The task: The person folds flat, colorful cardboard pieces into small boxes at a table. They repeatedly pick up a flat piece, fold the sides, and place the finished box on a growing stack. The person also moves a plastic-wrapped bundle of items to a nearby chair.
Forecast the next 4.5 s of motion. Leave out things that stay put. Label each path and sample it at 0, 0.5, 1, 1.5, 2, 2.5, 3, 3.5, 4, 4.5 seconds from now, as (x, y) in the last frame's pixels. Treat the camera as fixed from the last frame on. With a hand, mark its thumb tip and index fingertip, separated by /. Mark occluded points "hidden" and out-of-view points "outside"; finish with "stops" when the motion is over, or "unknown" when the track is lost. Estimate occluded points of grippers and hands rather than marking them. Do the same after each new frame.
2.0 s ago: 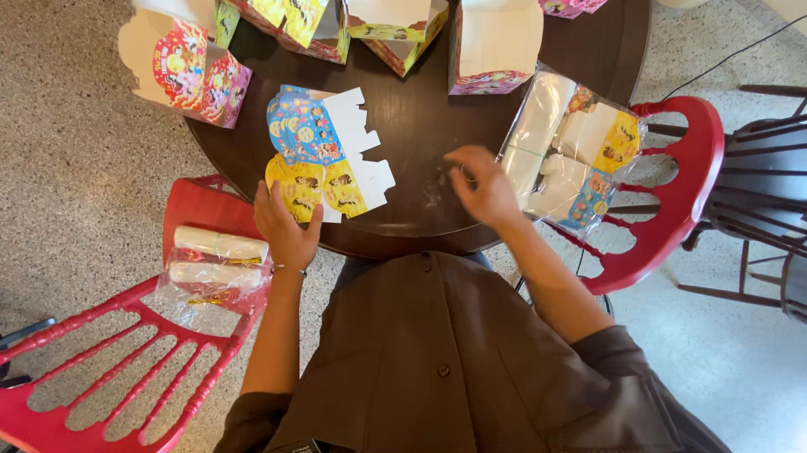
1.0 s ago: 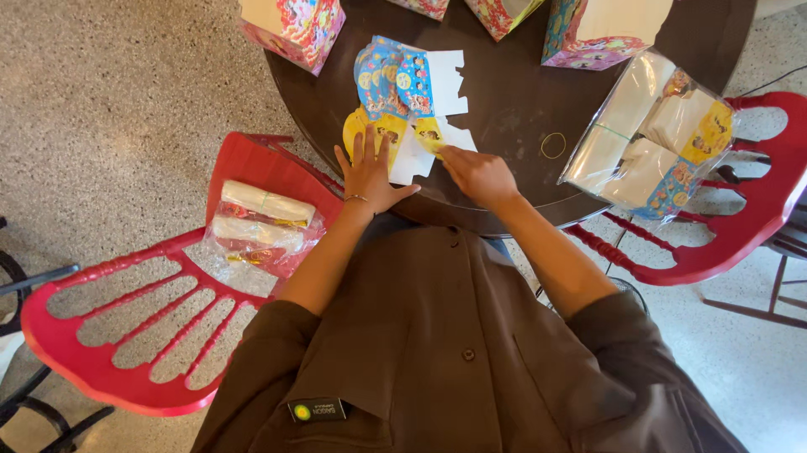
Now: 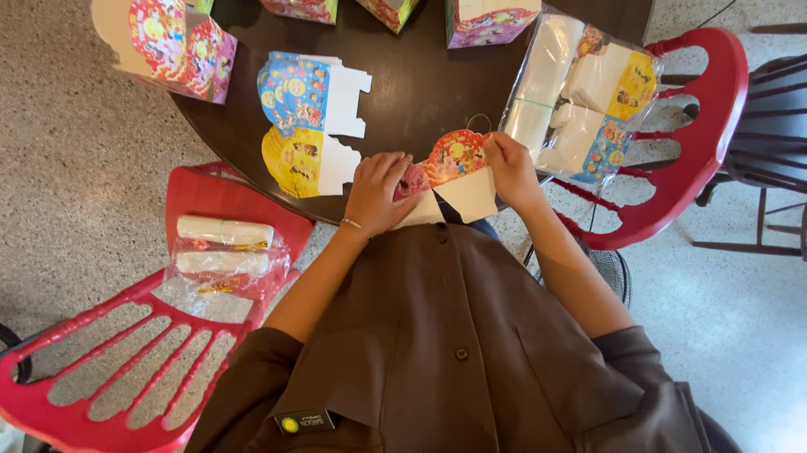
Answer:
colorful cartoon-printed cardboard box: (441, 182) (418, 168) (387, 181) (442, 150) (440, 157) (427, 154) (435, 154) (441, 198) (412, 173) (427, 152)
left hand: (418, 190)/(409, 152) (406, 194)/(388, 166) (364, 197)/(339, 148) (422, 165)/(383, 105) (435, 158)/(397, 94) (436, 155)/(393, 99) (405, 184)/(381, 111) (391, 228)/(426, 217) (429, 178)/(394, 116) (401, 114)/(399, 83)
right hand: (483, 138)/(481, 145) (446, 191)/(447, 149) (437, 174)/(430, 162) (456, 173)/(454, 149) (453, 180)/(458, 153) (445, 172)/(455, 149) (471, 134)/(476, 107) (455, 168)/(459, 153) (429, 190)/(428, 144) (456, 180)/(445, 119)

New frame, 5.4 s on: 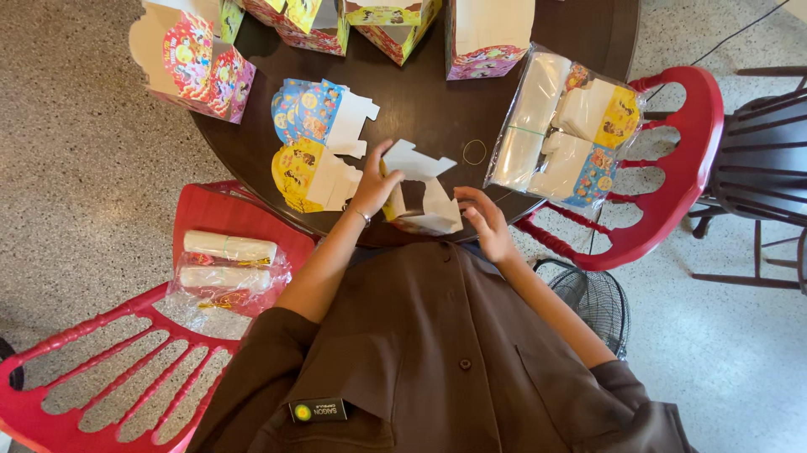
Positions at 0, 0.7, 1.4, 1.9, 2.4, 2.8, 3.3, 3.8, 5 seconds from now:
colorful cartoon-printed cardboard box: (419, 191) (419, 203) (415, 211) (416, 212) (417, 208) (412, 199) (412, 196) (411, 199) (414, 163)
left hand: (401, 173)/(390, 140) (385, 217)/(397, 187) (381, 211)/(400, 186) (383, 225)/(401, 205) (409, 183)/(409, 173) (372, 195)/(362, 172) (401, 194)/(374, 166) (384, 217)/(373, 184) (408, 177)/(379, 153)
right hand: (458, 209)/(460, 186) (447, 197)/(442, 176) (452, 214)/(448, 202) (454, 212)/(441, 203) (426, 181)/(425, 172) (447, 193)/(453, 194) (428, 197)/(452, 208) (444, 229)/(442, 208) (430, 182)/(445, 163)

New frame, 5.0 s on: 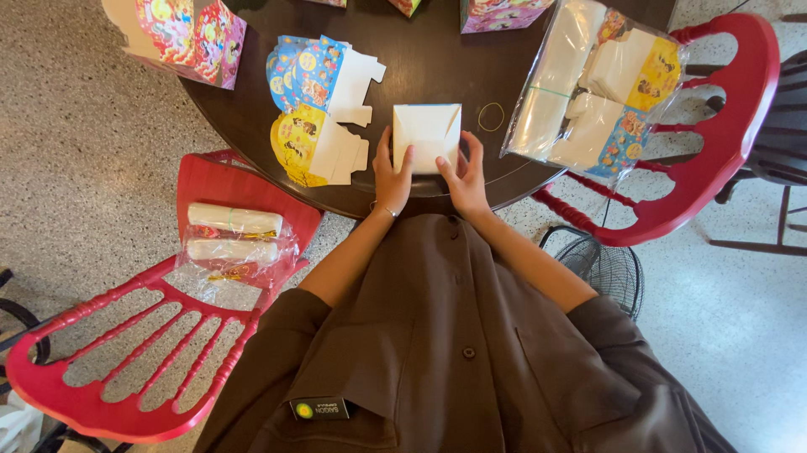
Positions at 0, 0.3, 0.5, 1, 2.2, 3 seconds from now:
colorful cartoon-printed cardboard box: (426, 138) (425, 137) (431, 137) (428, 181) (419, 187) (408, 194)
left hand: (419, 154)/(389, 128) (414, 158)/(389, 132) (417, 159)/(400, 142) (408, 151)/(405, 138) (402, 165)/(393, 169) (408, 169)/(414, 149)
right hand: (443, 159)/(459, 139) (442, 153)/(460, 127) (447, 147)/(463, 123) (442, 160)/(452, 131) (435, 176)/(438, 143) (438, 195)/(440, 166)

